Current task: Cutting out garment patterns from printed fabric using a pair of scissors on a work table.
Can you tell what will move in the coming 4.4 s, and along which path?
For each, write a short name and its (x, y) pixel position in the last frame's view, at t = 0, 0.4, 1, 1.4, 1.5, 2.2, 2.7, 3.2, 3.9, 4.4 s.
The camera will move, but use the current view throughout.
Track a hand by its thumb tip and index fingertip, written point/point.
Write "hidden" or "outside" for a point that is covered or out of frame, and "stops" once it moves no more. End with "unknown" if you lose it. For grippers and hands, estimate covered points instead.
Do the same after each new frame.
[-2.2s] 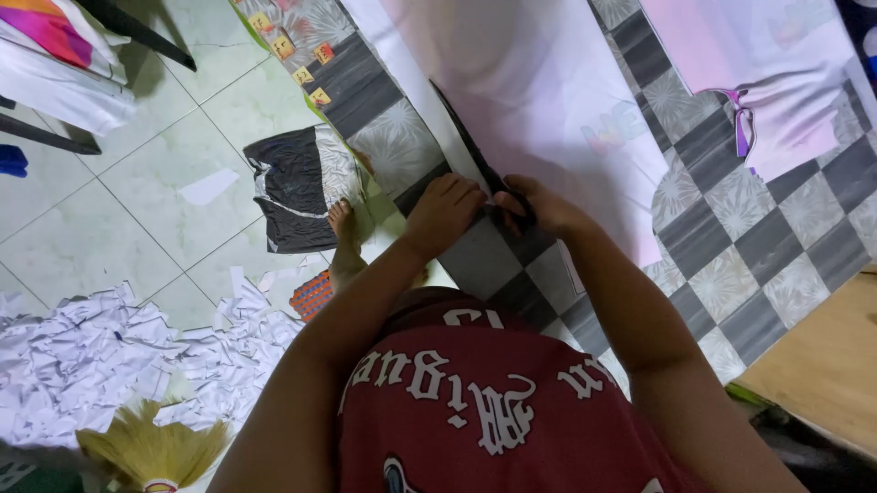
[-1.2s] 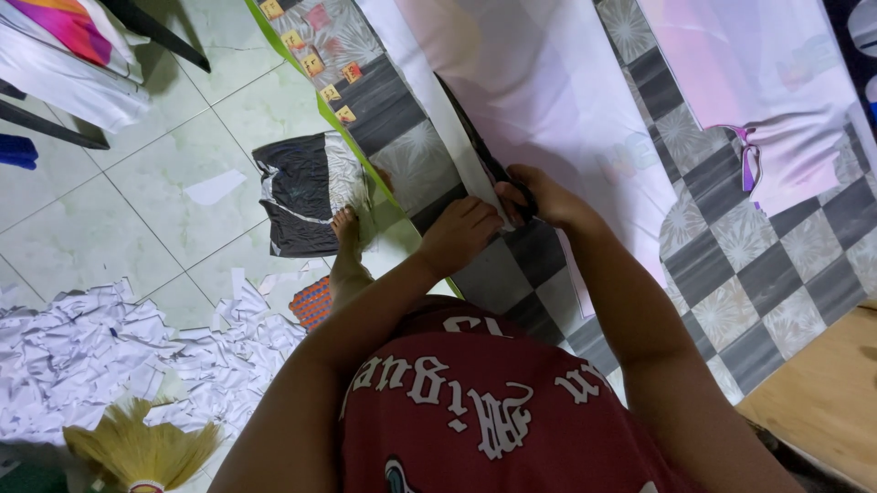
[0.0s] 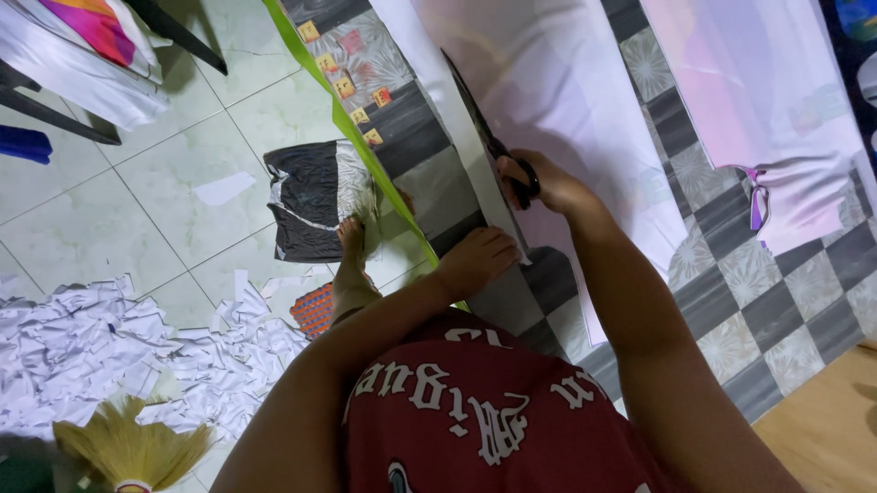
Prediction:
black scissors: (492, 141) (485, 131) (471, 100) (465, 94) (464, 91) (450, 66) (443, 51) (442, 48) (505, 226) (527, 221)
white fabric strip: (455, 120) (453, 119) (450, 116) (447, 115) (446, 115) (439, 112) (437, 111) (445, 125) hidden hidden
left hand: (517, 262)/(516, 252) (515, 263)/(515, 252) (516, 270)/(518, 254) (517, 274)/(518, 256) (518, 275)/(518, 255) (518, 276)/(516, 254) (519, 281)/(516, 255) (516, 293)/(519, 262) (256, 310)/(242, 283) outside
right hand: (492, 156)/(506, 185) (486, 150)/(499, 169) (470, 112)/(484, 140) (467, 113)/(485, 134) (463, 107)/(481, 130) (447, 83)/(468, 109) (434, 61)/(458, 87) (427, 66)/(456, 85) (525, 273)/(532, 246) (564, 277)/(559, 257)

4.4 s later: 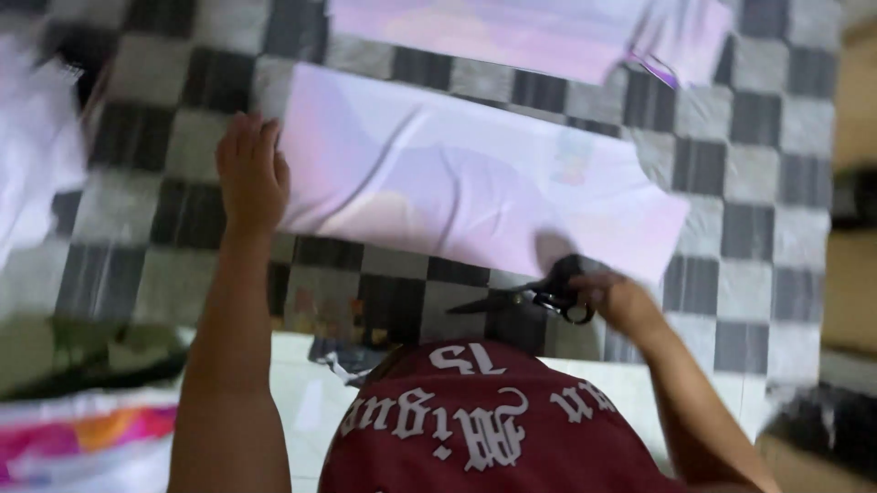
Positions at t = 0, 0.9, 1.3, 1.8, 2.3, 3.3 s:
black scissors: (532, 292) (547, 258) stops
pale pink fabric panel: (473, 185) (469, 129) outside (502, 10) outside (492, 18)
left hand: (279, 152)/(276, 123) (315, 13)/outside outside outside outside (23, 174)/outside
right hand: (594, 294)/(575, 281) (671, 102)/(673, 96) outside outside outside (423, 221)/(434, 198)

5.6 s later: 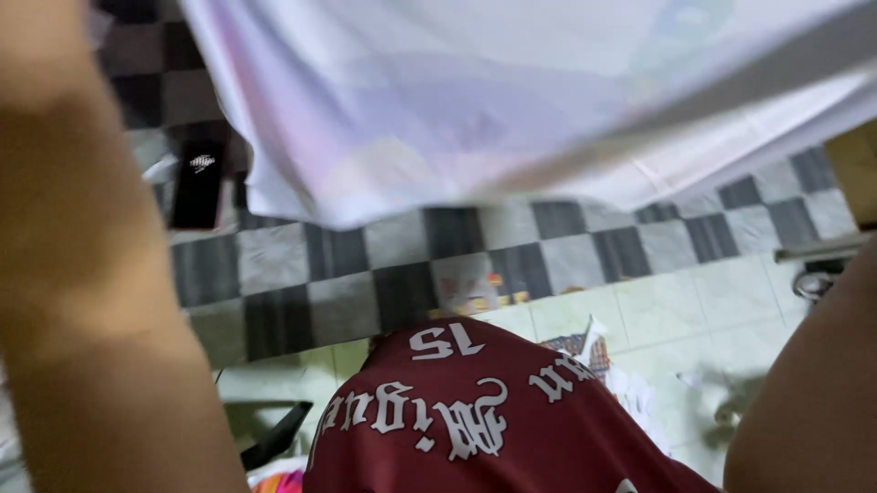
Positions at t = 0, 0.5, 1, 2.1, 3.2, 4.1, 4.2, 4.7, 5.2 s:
colorful MEDIC printed fabric sheet: hidden hidden (599, 192) (583, 193) (543, 164) (555, 157) (554, 174) (560, 181) (558, 194)

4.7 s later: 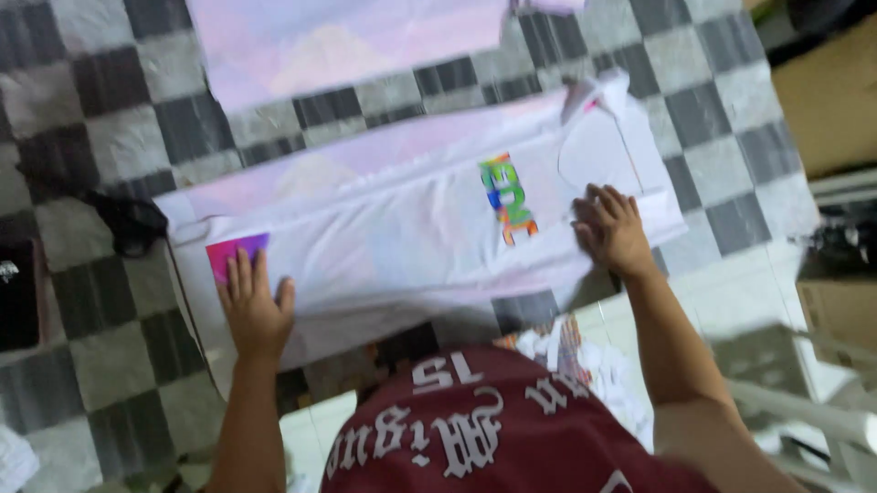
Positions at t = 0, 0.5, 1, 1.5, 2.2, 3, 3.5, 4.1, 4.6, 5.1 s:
colorful MEDIC printed fabric sheet: (418, 226) (414, 230) (411, 233) (421, 252) (415, 220) (405, 226) (408, 199) (422, 239) (430, 241) (436, 239)
left hand: (288, 280)/(260, 251) (302, 335)/(287, 301) (269, 362)/(272, 359) (278, 274)/(252, 248) (205, 177)/(206, 153) (190, 171)/(190, 163) (97, 142)/(105, 137) (164, 370)/(171, 360) (225, 422)/(232, 411) (235, 433)/(239, 422)
right hand: (580, 221)/(582, 195) (647, 259)/(649, 249) (641, 237)/(641, 236) (592, 196)/(592, 164) (592, 39)/(583, 4) (575, 65)/(564, 55) outside (682, 203)/(675, 199) (668, 249)/(661, 245) (665, 250)/(660, 246)

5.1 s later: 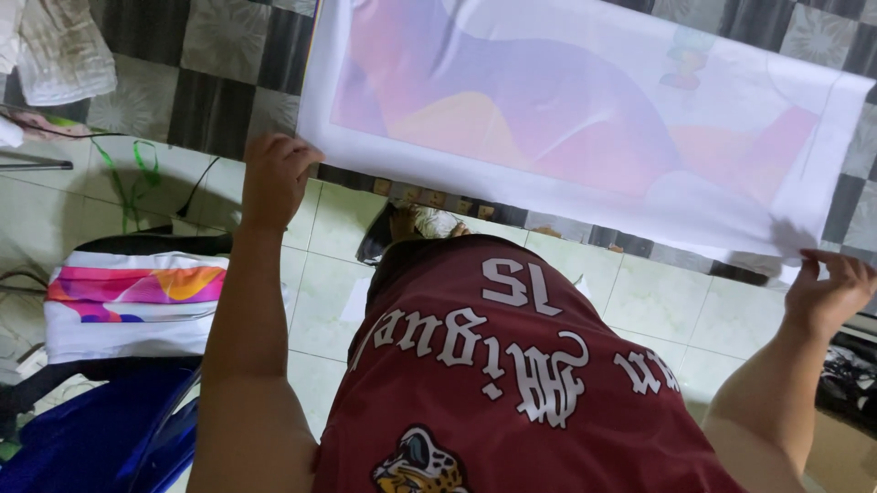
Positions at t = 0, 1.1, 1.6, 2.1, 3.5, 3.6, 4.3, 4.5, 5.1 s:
colorful MEDIC printed fabric sheet: (575, 116) (580, 113) (573, 105) (541, 80) (573, 114) stops
left hand: (309, 162)/(321, 152) outside outside (308, 44)/(306, 31) (316, 148)/(320, 145) (320, 149)/(321, 146) (309, 162)/(310, 156) stops
right hand: (806, 251)/(808, 243) (711, 295)/(721, 282) (674, 272)/(678, 255) (717, 260)/(722, 246) (806, 268)/(819, 269) (803, 268)/(818, 268) (790, 272)/(811, 264) stops

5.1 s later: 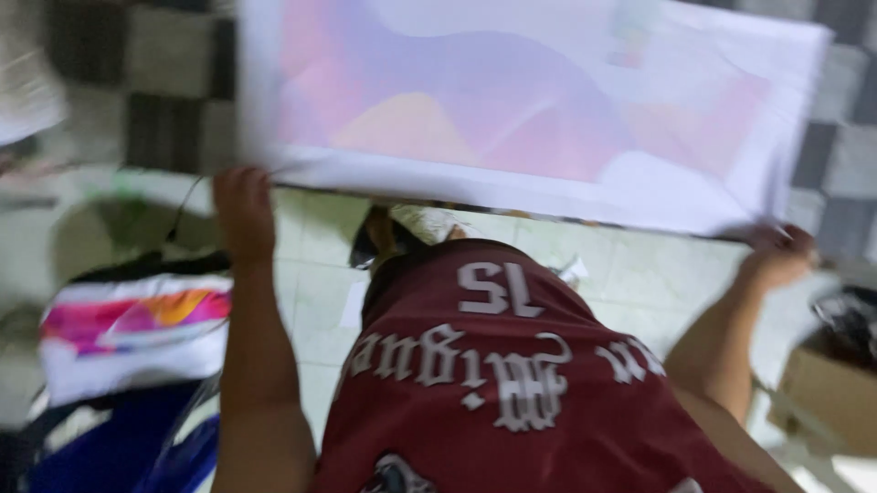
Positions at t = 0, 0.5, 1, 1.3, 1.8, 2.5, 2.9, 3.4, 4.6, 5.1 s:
black scissors: outside outside outside outside outside outside outside outside outside (357, 162)
colorful MEDIC printed fabric sheet: (528, 103) (505, 98) (507, 109) (507, 106) (515, 95) (552, 64) (569, 32) (549, 35) stops
left hand: (265, 179)/(263, 174) (274, 177)/(277, 172) (273, 177)/(280, 172) (279, 175)/(282, 168) (337, 129)/(298, 90) outside outside (395, 77)/(372, 15) (270, 92)/(272, 47) (265, 90)/(273, 62)
right hand: (775, 230)/(792, 221) (772, 232)/(787, 224) (779, 237)/(797, 227) (791, 228)/(818, 216) (733, 146)/(772, 127) outside (745, 38)/(799, 2) (601, 93)/(627, 57) outside (344, 218)/(353, 191)

